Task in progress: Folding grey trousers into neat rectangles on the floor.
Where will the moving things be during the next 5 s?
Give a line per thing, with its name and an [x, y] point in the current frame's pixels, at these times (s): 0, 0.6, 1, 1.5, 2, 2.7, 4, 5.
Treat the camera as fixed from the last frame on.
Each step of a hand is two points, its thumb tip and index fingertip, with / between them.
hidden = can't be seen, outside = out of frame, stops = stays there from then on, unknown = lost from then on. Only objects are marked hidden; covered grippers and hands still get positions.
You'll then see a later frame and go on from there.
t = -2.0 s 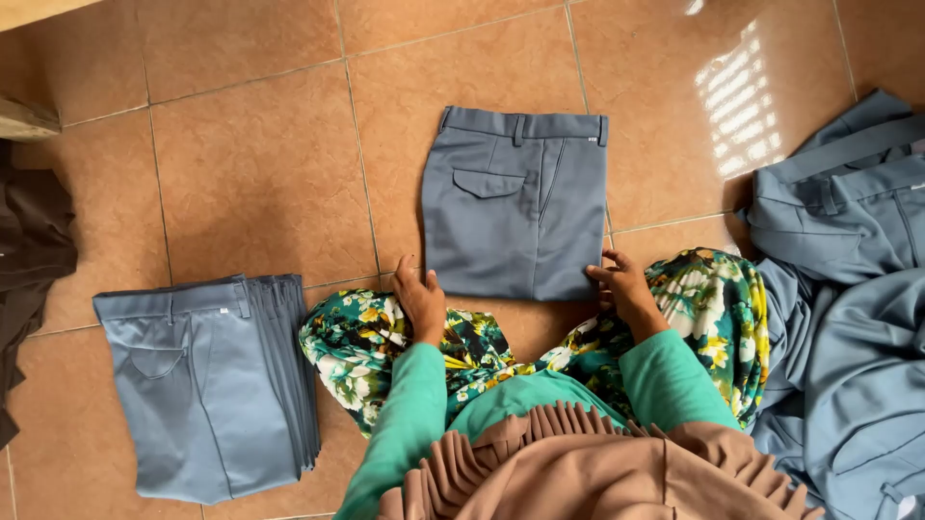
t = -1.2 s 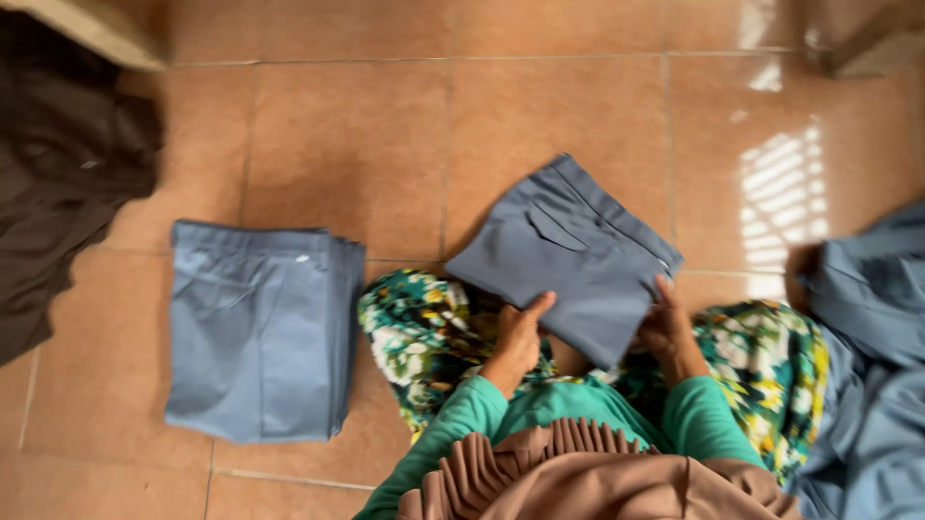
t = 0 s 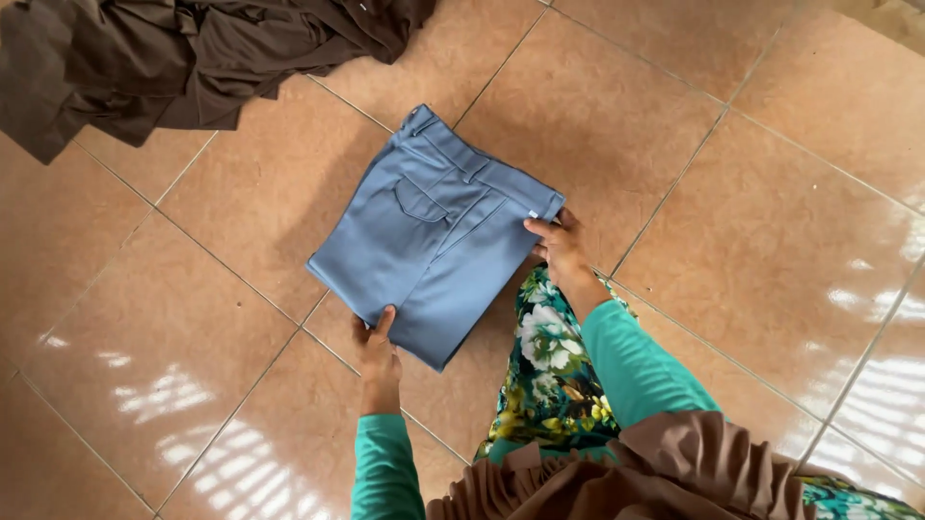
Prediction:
left hand: [397, 298]/[360, 295] [440, 253]/[424, 228] [513, 236]/[504, 202] [589, 227]/[587, 195] [658, 278]/[644, 253] [885, 474]/[896, 449] outside outside
right hand: [521, 221]/[546, 203] [537, 209]/[557, 170] [520, 236]/[524, 196] [593, 232]/[613, 201] [668, 291]/[690, 269] [893, 474]/[923, 476] outside outside

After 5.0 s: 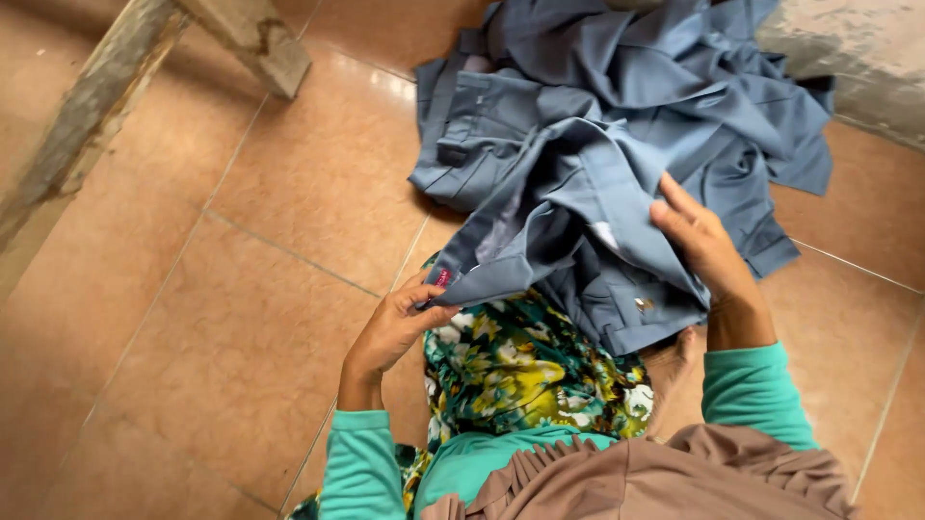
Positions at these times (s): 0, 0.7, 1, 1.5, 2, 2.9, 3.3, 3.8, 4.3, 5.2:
grey trousers: [593, 217] [575, 193] [535, 168] [511, 195] [510, 207] [382, 281] [352, 307] [341, 324] [278, 397] [96, 455]
left hand: [454, 312]/[456, 300] [414, 317]/[419, 314] [375, 303]/[376, 303] [327, 331]/[316, 333] [348, 328]/[341, 341] [194, 467]/[181, 487] outside [271, 436]/[299, 438] [252, 515]/[275, 516] [39, 515]/[81, 480]
right hand: [659, 205]/[663, 169] [481, 186]/[478, 141] [433, 135]/[439, 122] [376, 266]/[377, 269] [411, 356]/[385, 335] [360, 350]/[349, 351] [316, 394]/[314, 398] [351, 383]/[343, 383] [367, 372]/[345, 372] [297, 265]/[285, 267]

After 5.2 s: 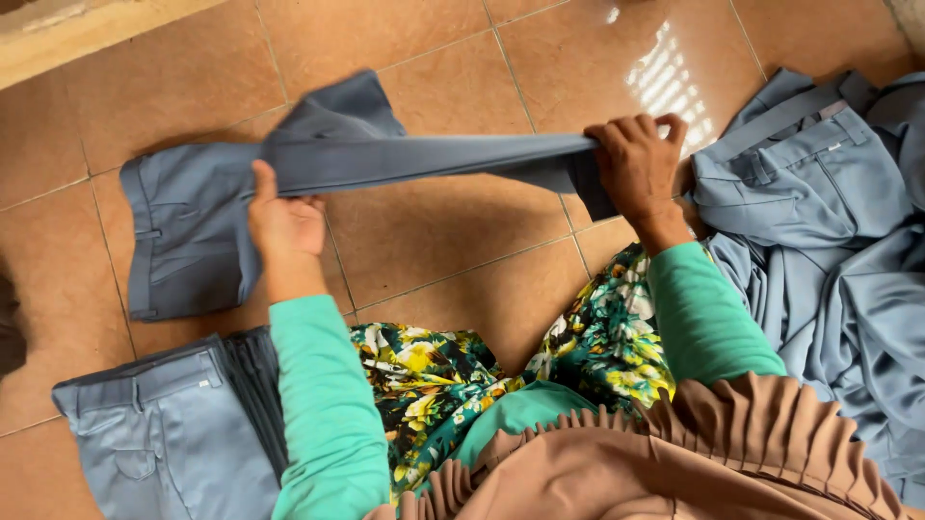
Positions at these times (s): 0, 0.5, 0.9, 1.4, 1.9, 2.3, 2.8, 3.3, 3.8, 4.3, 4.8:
grey trousers: [354, 152] [374, 221] [367, 224] [370, 226] [376, 226] [381, 222] [496, 206] [416, 216] [387, 214] [387, 216] [510, 203]
left hand: [254, 155]/[282, 156] [339, 291]/[351, 303] [411, 281]/[404, 264] [404, 273]/[398, 274] [424, 294]/[418, 295] [429, 292]/[422, 291] [556, 269]/[551, 265] [498, 245]/[509, 238] [399, 244]/[385, 231] [398, 264]/[388, 240] [553, 252]/[549, 235]
right hand: [598, 144]/[594, 136] [611, 236]/[595, 221] [584, 226]/[597, 206] [594, 204]/[607, 205] [582, 223]/[607, 213] [578, 207]/[588, 195] [775, 141]/[780, 105] [527, 158]/[542, 111] [552, 209]/[557, 188] [557, 220]/[559, 205] [577, 159]/[587, 119]

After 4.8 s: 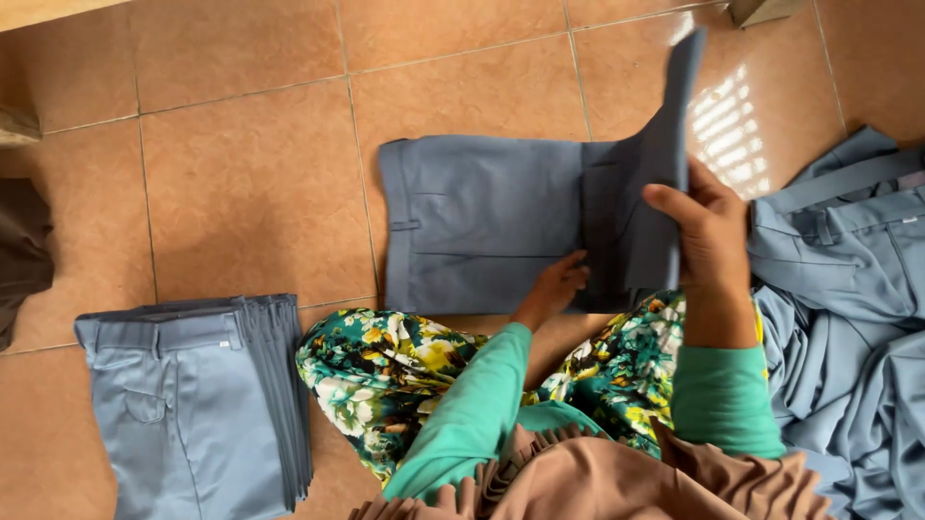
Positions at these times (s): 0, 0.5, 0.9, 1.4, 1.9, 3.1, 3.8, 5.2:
grey trousers: [556, 217] [499, 226] [494, 224] [501, 234] [429, 272] [511, 273] [331, 259] [190, 423]
left hand: [586, 272]/[584, 254] [435, 253]/[417, 248] [423, 273]/[388, 261] [455, 282]/[434, 291] [426, 273]/[403, 262] [509, 352]/[502, 341] [281, 336]/[263, 306] [228, 368]/[180, 359]
right hand: [646, 190]/[665, 150] [514, 261]/[514, 230] [541, 286]/[557, 248] [547, 322]/[559, 253] [514, 320]/[507, 316] [589, 241]/[586, 238] [399, 158]/[407, 131] [238, 333]/[197, 308]

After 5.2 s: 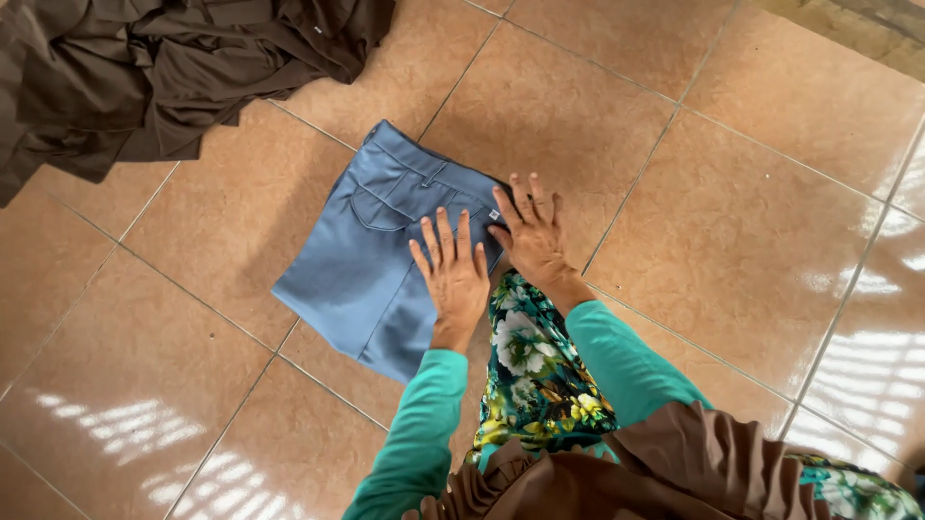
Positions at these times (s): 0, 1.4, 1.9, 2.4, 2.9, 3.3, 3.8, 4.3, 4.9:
left hand: [477, 244]/[463, 211] [657, 290]/[659, 262] [822, 393]/[840, 371] outside outside outside outside outside outside
right hand: [491, 225]/[496, 186] [680, 295]/[705, 272] [843, 399]/[878, 392] outside outside outside outside outside outside

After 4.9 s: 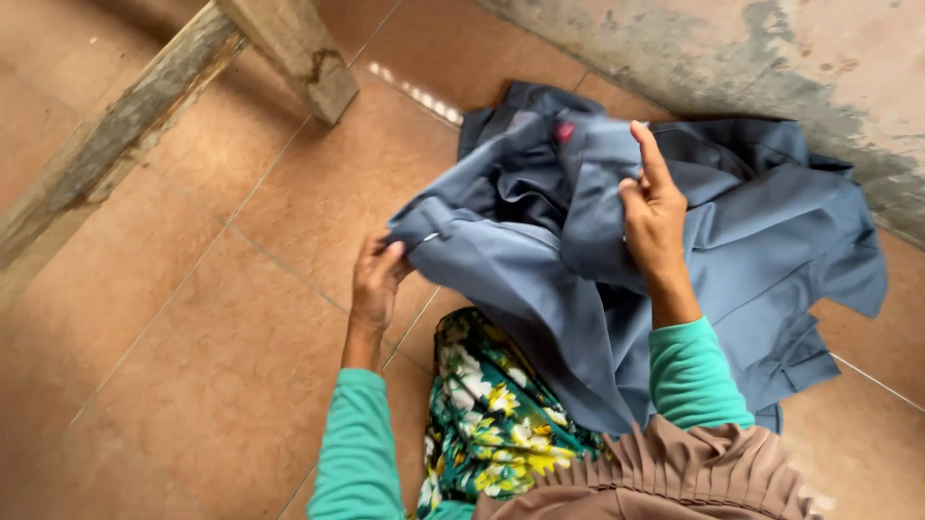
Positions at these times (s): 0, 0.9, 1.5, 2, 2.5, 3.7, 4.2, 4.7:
grey trousers: [622, 253] [537, 253] [544, 255] [503, 279] [450, 311] [287, 388] [298, 397] [107, 489]
left hand: [396, 245]/[397, 234] [305, 295]/[306, 287] [342, 303]/[354, 296] [338, 308]/[330, 307] [230, 346]/[205, 347] outside [244, 474]/[274, 459] outside
right hand: [628, 184]/[636, 127] [408, 252]/[395, 243] [396, 228]/[369, 229] [337, 375]/[334, 352] [400, 389]/[400, 373] [326, 422]/[335, 421] [368, 398]/[370, 400] [298, 305]/[250, 317]

